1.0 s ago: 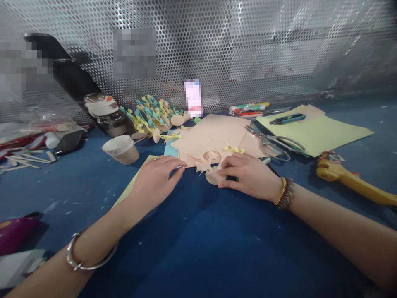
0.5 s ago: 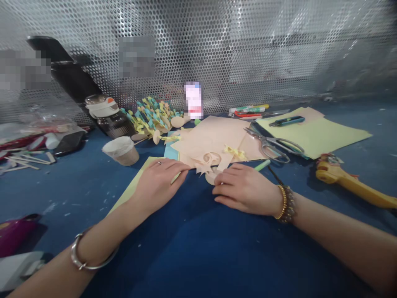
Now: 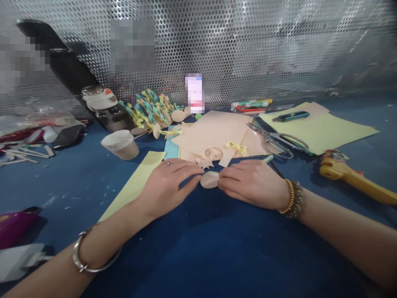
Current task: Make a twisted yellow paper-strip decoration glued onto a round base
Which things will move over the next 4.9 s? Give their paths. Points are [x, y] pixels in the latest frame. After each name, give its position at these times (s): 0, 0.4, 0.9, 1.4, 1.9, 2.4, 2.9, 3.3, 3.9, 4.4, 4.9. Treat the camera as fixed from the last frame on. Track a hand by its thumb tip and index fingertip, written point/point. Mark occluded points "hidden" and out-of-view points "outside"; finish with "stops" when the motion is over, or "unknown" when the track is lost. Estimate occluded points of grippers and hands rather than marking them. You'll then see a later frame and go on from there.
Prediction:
round beige paper base: [210, 180] [215, 196] [206, 196] stops
twisted yellow paper-strip decoration: [236, 147] [235, 147] [212, 162] [208, 164] [208, 165] [207, 165] [207, 163] [225, 176] [208, 165] [207, 165] [215, 170]
left hand: [200, 179]/[205, 174] [211, 201]/[219, 198] [196, 167]/[198, 154] [196, 167]/[199, 165] [197, 168]/[199, 164] [197, 168]/[199, 163] [194, 163]/[199, 165] [213, 187]/[217, 185] [214, 184]/[211, 182] [213, 185]/[209, 184] [212, 183]/[213, 175]
right hand: [221, 187]/[223, 187] [242, 151]/[251, 154] [235, 159]/[235, 159] [233, 163]/[228, 157] [234, 161]/[230, 160] [233, 162]/[229, 160] [233, 160]/[229, 158] [235, 158]/[228, 148] [225, 168]/[218, 160] [220, 182]/[216, 177] [232, 165]/[220, 155]

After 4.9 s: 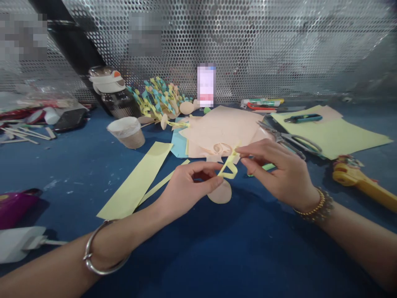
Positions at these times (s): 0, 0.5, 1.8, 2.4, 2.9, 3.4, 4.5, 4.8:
twisted yellow paper-strip decoration: [230, 165] [214, 155] [217, 161] stops
left hand: [224, 179]/[225, 170] [223, 171]/[220, 171] [225, 172]/[224, 181] stops
right hand: [247, 162]/[236, 150] [244, 165]/[238, 151] [235, 184]/[234, 184] [235, 185]/[231, 183] [233, 185]/[231, 186] stops

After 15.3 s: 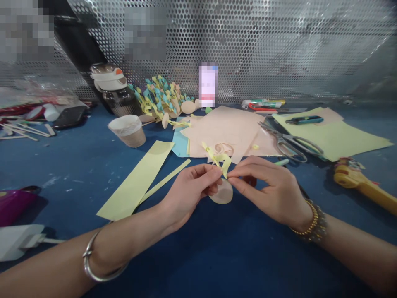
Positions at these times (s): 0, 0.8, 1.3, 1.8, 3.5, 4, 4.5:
twisted yellow paper-strip decoration: [220, 159] [220, 160] [220, 160] [220, 160] [210, 157] [206, 156] [205, 155]
yellow hot glue gun: [360, 179] [360, 179] [360, 179] [360, 179] hidden hidden [278, 177]
left hand: [224, 167]/[220, 183] [225, 169]/[221, 183] [225, 169]/[222, 183] [223, 167]/[220, 184] [212, 160]/[212, 167] [209, 160]/[208, 164] [208, 157]/[206, 162]

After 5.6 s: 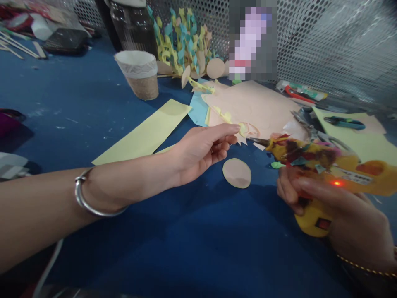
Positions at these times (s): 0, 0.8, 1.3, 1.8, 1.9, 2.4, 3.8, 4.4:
right hand: [295, 177]/[298, 193] [293, 177]/[298, 197] [290, 177]/[293, 196] [288, 176]/[292, 195] [288, 176]/[291, 194] [287, 179]/[289, 197] [288, 178]/[286, 190] [291, 175]/[286, 188]

